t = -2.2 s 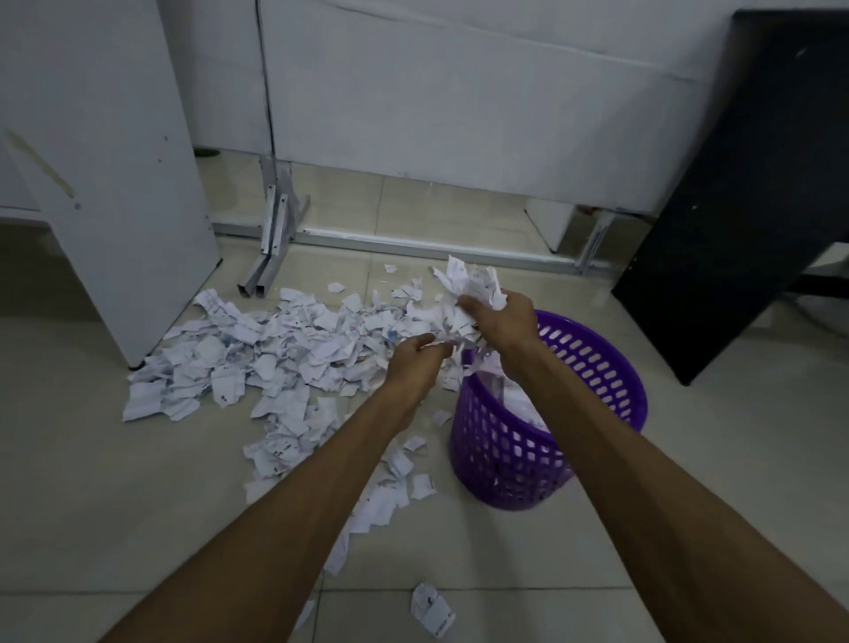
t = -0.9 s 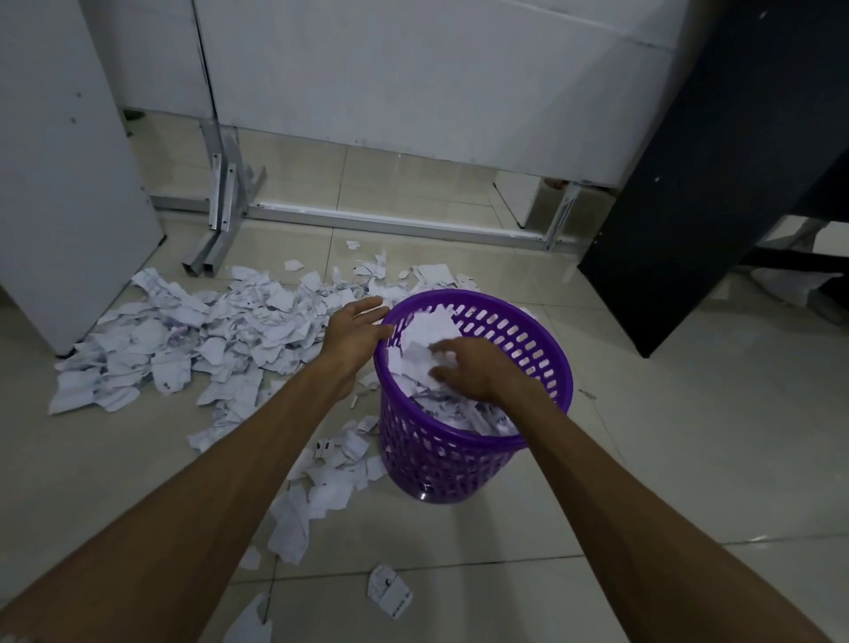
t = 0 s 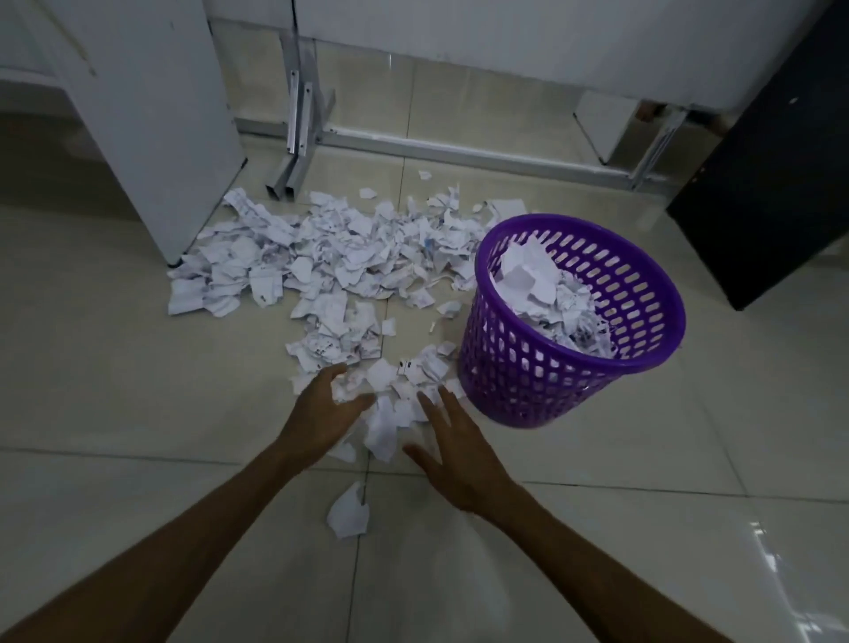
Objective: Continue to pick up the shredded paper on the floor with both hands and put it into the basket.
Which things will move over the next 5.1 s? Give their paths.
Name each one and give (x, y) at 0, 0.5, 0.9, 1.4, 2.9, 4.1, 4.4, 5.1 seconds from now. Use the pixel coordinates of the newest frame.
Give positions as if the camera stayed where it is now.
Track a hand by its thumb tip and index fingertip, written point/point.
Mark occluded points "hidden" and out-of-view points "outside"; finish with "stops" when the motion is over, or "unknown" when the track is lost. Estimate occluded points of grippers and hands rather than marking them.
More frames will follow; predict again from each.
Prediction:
handful of white paper scraps: (342, 339) (342, 339) (345, 344) (345, 349) (329, 343) (534, 224) (524, 281) (510, 300)
handful of white paper scraps: (398, 398) (398, 398) (349, 410) (364, 413) stops
left hand: (376, 397)/(348, 365) (367, 496)/(335, 386) (357, 420)/(300, 340) (337, 364)/(291, 338) (317, 341)/(315, 326) (513, 278)/(485, 231) (489, 274)/(484, 217) (475, 258)/(475, 209)
right hand: (407, 446)/(426, 391) (385, 442)/(424, 392) (349, 398)/(382, 357) (367, 362)/(393, 335) (339, 348)/(336, 352) (539, 209)/(541, 210) (529, 243)/(542, 223) (535, 304)/(516, 289)

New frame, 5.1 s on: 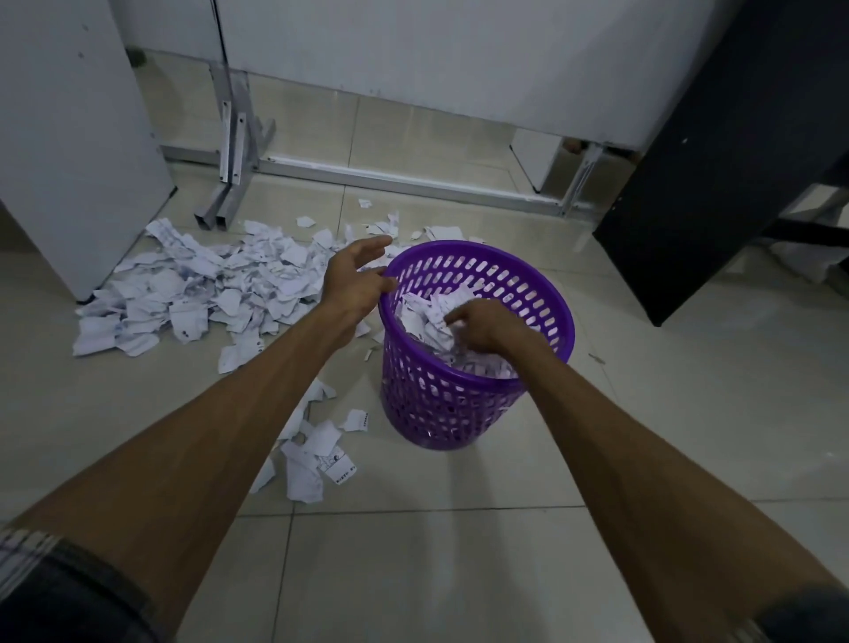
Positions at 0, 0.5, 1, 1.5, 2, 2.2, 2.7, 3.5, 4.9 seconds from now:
handful of white paper scraps: (438, 325) (477, 324) (477, 324) (477, 324) (477, 324) (477, 324) (477, 324) hidden hidden
handful of white paper scraps: (308, 444) (308, 444) (282, 436) (267, 404) (252, 411) (250, 410) (273, 401) (406, 233) (477, 326)
left hand: (393, 287)/(390, 240) (298, 303)/(294, 283) (254, 423)/(227, 400) (252, 423)/(241, 388) (241, 419)/(220, 388) (242, 420)/(217, 389) (205, 402)/(205, 380) (376, 261)/(351, 237) (171, 290)/(144, 277)
right hand: (456, 330)/(440, 315) (326, 279)/(308, 268) (277, 507)/(339, 405) (237, 456)/(271, 379) (228, 450)/(252, 371) (228, 447)/(238, 397) (262, 392)/(256, 393) (387, 226)/(384, 220) (266, 304)/(301, 273)

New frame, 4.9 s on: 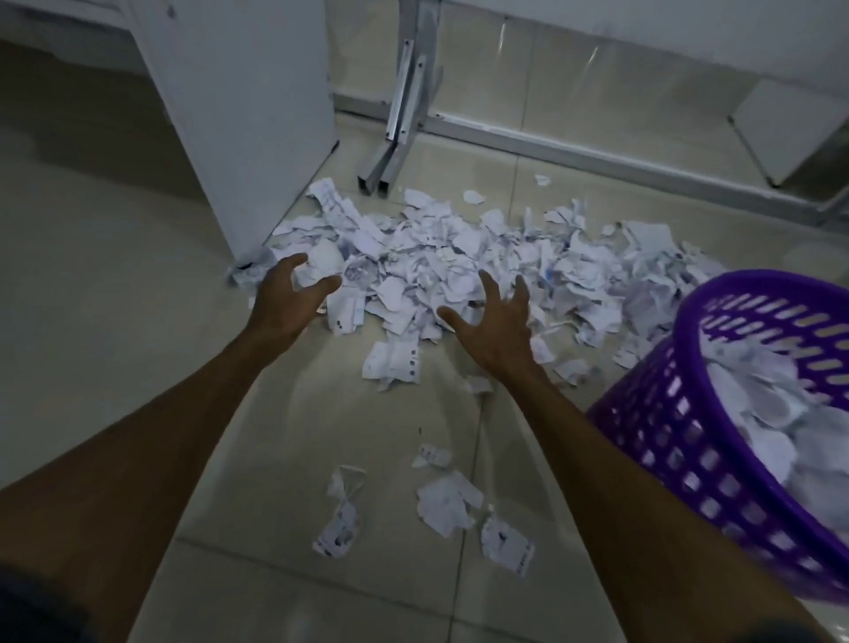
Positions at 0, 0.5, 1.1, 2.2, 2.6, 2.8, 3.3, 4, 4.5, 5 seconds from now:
handful of white paper scraps: (395, 281) (397, 293) (415, 318) (557, 179) (814, 250) (804, 365) (795, 430) stops
handful of white paper scraps: hidden hidden hidden (445, 366) (445, 366) (445, 366) (445, 366) (445, 366) (445, 366) (411, 367)
left hand: (337, 275)/(308, 251) (402, 293)/(361, 261) (400, 340)/(383, 311) (602, 198)/(522, 182) outside/(788, 251) outside/(809, 310) outside/(840, 299) (393, 488)/(344, 430) (392, 448)/(334, 382) (388, 367)/(376, 346)
right hand: (439, 307)/(482, 270) (422, 298)/(432, 280) (459, 338)/(446, 340) (710, 192)/(664, 213) outside outside outside (489, 515)/(538, 453) (435, 449)/(475, 394) (399, 403)/(421, 347)

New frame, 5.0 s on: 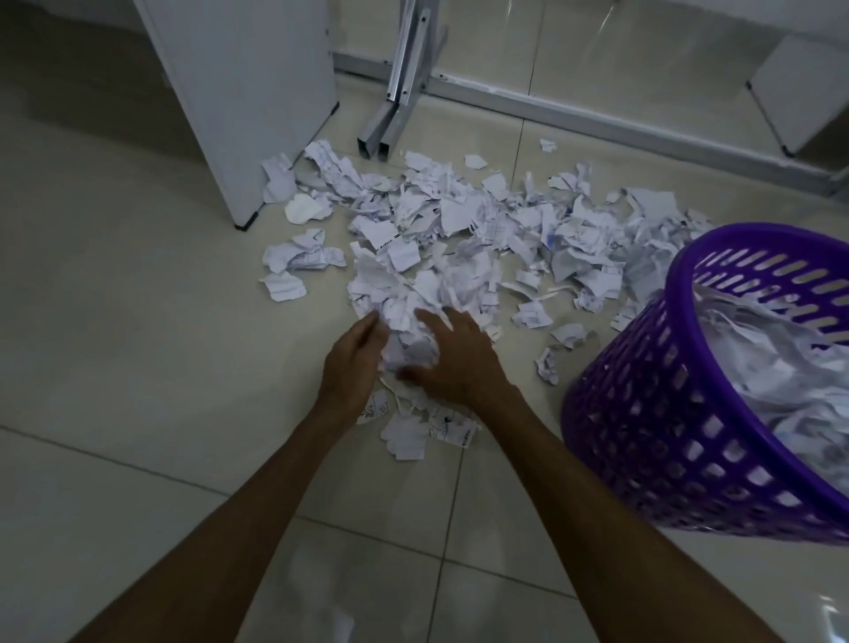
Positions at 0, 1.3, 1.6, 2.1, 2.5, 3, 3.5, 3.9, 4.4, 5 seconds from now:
handful of white paper scraps: (409, 325) (689, 109) outside outside outside (792, 368) (719, 369) (793, 389) stops
handful of white paper scraps: hidden (632, 614) (632, 614) (632, 614) (632, 614) (632, 614) (632, 614) (632, 614) (632, 614) (425, 424)
left hand: (386, 327)/(375, 308) (623, 104)/(585, 55) outside/(839, 43) outside/(816, 247) outside/(837, 298) (745, 313)/(715, 259) (740, 309)/(709, 257) (762, 311)/(689, 248) (477, 328)/(463, 289) (400, 418)/(386, 376)
right hand: (397, 363)/(420, 309) (669, 147)/(693, 113) outside outside outside (761, 400)/(717, 350) (686, 428)/(647, 383) (801, 357)/(763, 363) (492, 371)/(482, 328) (416, 452)/(465, 327)

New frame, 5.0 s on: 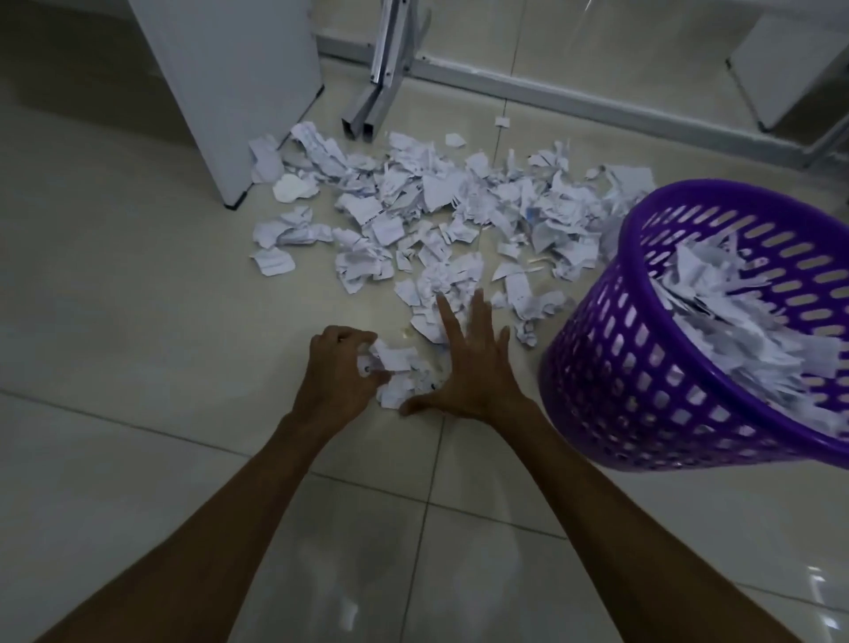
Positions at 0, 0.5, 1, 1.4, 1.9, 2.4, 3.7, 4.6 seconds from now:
handful of white paper scraps: (402, 369) (405, 333) (412, 343) (424, 307) (619, 117) (759, 239) (731, 308) hidden
handful of white paper scraps: (385, 236) (385, 236) (385, 236) (385, 236) (385, 236) (385, 236) (385, 236) (369, 247)
left hand: (385, 377)/(372, 340) (395, 348)/(376, 309) (396, 349)/(378, 329) (380, 297)/(379, 280) (551, 153)/(537, 110) (739, 173)/(736, 136) (335, 220)/(323, 202) (364, 258)/(358, 240)
right hand: (399, 405)/(444, 291) (398, 382)/(405, 307) (405, 355)/(408, 347) (414, 312)/(431, 319) (601, 139)/(606, 127) (786, 242)/(807, 183) (409, 229)/(449, 213) (374, 261)/(392, 238)

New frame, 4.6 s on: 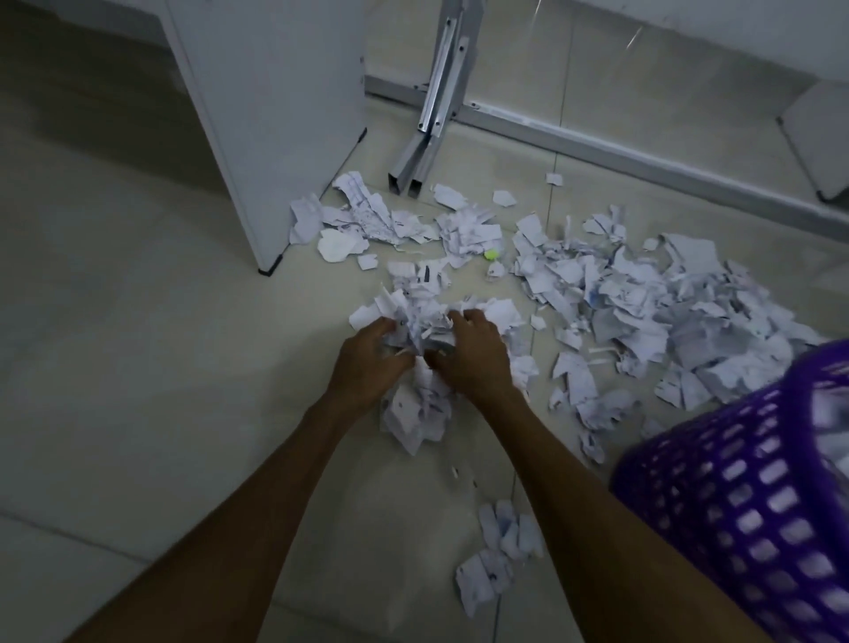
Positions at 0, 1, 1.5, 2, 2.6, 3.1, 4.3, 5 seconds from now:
handful of white paper scraps: (418, 329) outside outside outside outside outside outside hidden
handful of white paper scraps: hidden (620, 525) (620, 525) (620, 525) (620, 525) (620, 525) (461, 411) (428, 408)
left hand: (420, 356)/(412, 329) (770, 231)/(727, 206) outside outside (841, 430)/outside outside/(848, 362) (446, 417)/(394, 357) (405, 383)/(391, 358)
right hand: (427, 352)/(446, 322) outside outside outside (776, 560)/(754, 470) outside/(848, 440) (453, 484)/(562, 412) (413, 343)/(412, 312)

